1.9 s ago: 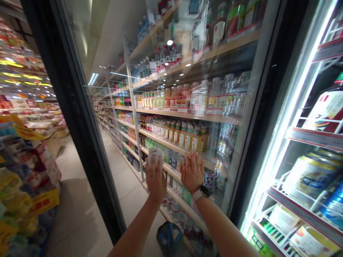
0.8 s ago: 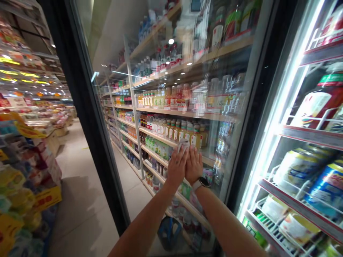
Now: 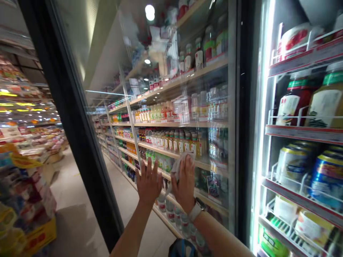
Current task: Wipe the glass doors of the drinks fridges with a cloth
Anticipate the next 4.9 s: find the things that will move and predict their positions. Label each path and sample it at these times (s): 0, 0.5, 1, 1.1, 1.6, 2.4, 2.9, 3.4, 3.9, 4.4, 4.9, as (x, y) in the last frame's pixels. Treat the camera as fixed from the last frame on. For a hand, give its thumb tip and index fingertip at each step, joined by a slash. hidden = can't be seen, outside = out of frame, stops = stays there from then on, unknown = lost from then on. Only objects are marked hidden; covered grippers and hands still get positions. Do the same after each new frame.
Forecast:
white cleaning cloth: (181, 165) (171, 170) (184, 165) (178, 176) (192, 146) (194, 170) (189, 178) (174, 146) (155, 210) (148, 152) (151, 201)
left hand: (161, 173)/(157, 161) (161, 176)/(157, 164) (164, 177)/(156, 164) (164, 177)/(157, 164) (165, 177)/(158, 164) (164, 176)/(158, 164) (164, 175)/(158, 162) (153, 182)/(154, 168) (142, 188)/(130, 173) (141, 191)/(130, 173) (143, 191)/(131, 174)
right hand: (174, 173)/(183, 158) (174, 178)/(163, 172) (183, 174)/(177, 162) (179, 189)/(170, 181) (194, 156)/(183, 148) (198, 176)/(186, 172) (192, 188)/(181, 182) (178, 158)/(165, 149) (159, 220)/(148, 221) (152, 164)/(137, 158) (155, 211)/(143, 212)

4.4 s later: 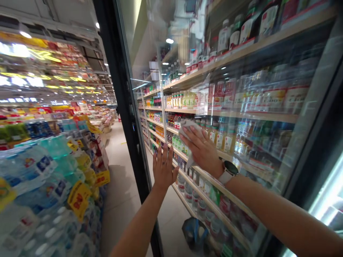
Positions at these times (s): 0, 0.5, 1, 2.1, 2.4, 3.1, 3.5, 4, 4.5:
white cleaning cloth: (189, 133) (185, 178) (180, 164) (183, 201) (210, 148) (227, 189) (225, 142) (226, 186) (266, 165)
left hand: (179, 166)/(171, 149) (180, 167)/(172, 150) (172, 170)/(165, 154) (171, 174)/(165, 156) (170, 170)/(164, 155) (220, 173)/(213, 155) (221, 173)/(214, 154) (216, 170)/(213, 154) (219, 171)/(215, 155)
right hand: (192, 145)/(179, 136) (188, 187)/(178, 184) (185, 177)/(173, 171) (187, 211)/(178, 210) (213, 156)/(198, 151) (233, 198)/(218, 192) (225, 154)/(214, 144) (223, 194)/(213, 185) (265, 174)/(260, 161)

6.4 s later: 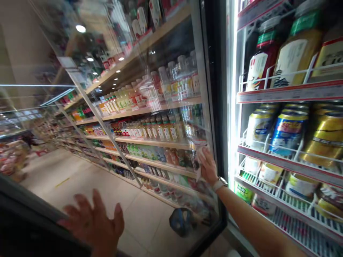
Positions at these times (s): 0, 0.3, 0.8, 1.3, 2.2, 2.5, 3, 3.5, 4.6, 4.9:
white cleaning cloth: (202, 157) (199, 165) (135, 190) (98, 167) (74, 190) (110, 209) (160, 140) (169, 174) (190, 125) (175, 130)
left hand: (122, 198)/(99, 189) (115, 200)/(82, 200) (113, 197)/(88, 191) (95, 209)/(78, 196) (87, 216)/(54, 204) (90, 214)/(59, 200) (136, 187)/(109, 176) (154, 173)/(137, 161) (157, 175)/(139, 159) (158, 175)/(138, 158)
right hand: (202, 161)/(197, 153) (195, 168)/(196, 157) (134, 200)/(123, 197) (108, 179)/(81, 176) (90, 199)/(60, 203) (121, 220)/(103, 227) (166, 153)/(151, 144) (172, 183)/(159, 181) (193, 137)/(183, 125) (176, 146)/(169, 130)

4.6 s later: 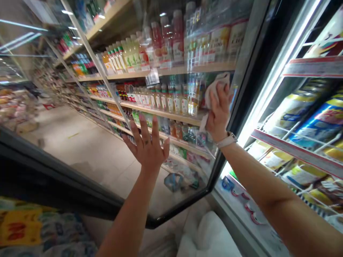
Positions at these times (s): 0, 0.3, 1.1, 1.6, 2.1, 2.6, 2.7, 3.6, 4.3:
white cleaning cloth: (217, 91) (200, 93) (207, 104) (207, 106) (182, 121) (213, 110) (226, 110) (229, 105) (182, 117)
left hand: (169, 139)/(152, 119) (171, 139)/(151, 118) (167, 138)/(151, 120) (165, 137)/(152, 118) (167, 139)/(152, 120) (166, 138)/(151, 119) (166, 137)/(151, 119) (163, 134)/(151, 115) (162, 135)/(150, 116)
right hand: (214, 108)/(210, 89) (195, 113)/(194, 90) (201, 117)/(206, 97) (205, 118)/(198, 107) (180, 133)/(174, 118) (213, 123)/(209, 111) (222, 120)/(223, 107) (223, 117)/(226, 102) (183, 128)/(171, 120)

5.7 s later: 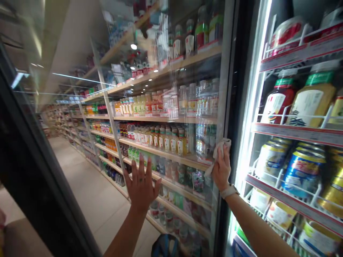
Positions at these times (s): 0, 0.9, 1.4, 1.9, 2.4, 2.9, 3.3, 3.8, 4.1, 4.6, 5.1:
white cleaning cloth: (221, 151) (160, 145) (130, 219) (108, 137) (154, 222) (183, 159) (172, 209) (182, 157) (192, 193) (189, 171) (191, 199)
left hand: (160, 177)/(150, 160) (121, 182)/(108, 167) (111, 196)/(93, 178) (108, 206)/(84, 187) (110, 205)/(96, 182) (112, 203)/(98, 181) (110, 203)/(101, 183) (176, 194)/(172, 178) (185, 193)/(177, 177) (188, 197)/(179, 179) (187, 198)/(180, 182)
right hand: (219, 159)/(220, 147) (165, 158)/(149, 153) (139, 231)/(126, 231) (122, 153)/(90, 147) (161, 229)/(151, 229) (186, 171)/(172, 168) (180, 215)/(169, 219) (183, 171)/(173, 164) (193, 202)/(183, 200) (188, 185)/(179, 176) (184, 212)/(186, 198)

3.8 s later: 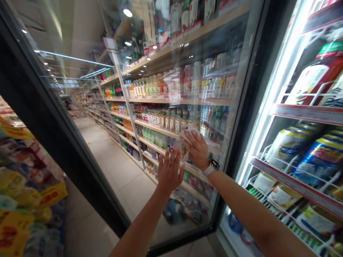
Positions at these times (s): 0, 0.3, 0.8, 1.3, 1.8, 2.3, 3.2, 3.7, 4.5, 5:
white cleaning cloth: (188, 136) (196, 168) (194, 149) (194, 171) (222, 166) (218, 164) (217, 162) (224, 163) (218, 159) (213, 160)
left hand: (181, 165)/(178, 151) (189, 166)/(182, 152) (191, 168)/(184, 153) (190, 169)/(185, 155) (192, 172)/(187, 158) (194, 173)/(189, 157) (192, 169)/(189, 155) (186, 164)/(185, 151) (184, 160)/(182, 148) (185, 162)/(185, 150)
right hand: (189, 148)/(180, 141) (196, 175)/(187, 172) (192, 160)/(185, 152) (187, 180)/(189, 169) (217, 171)/(223, 161) (215, 170)/(216, 162) (213, 170)/(218, 160) (219, 169)/(224, 158) (214, 166)/(219, 156) (213, 167)/(214, 156)

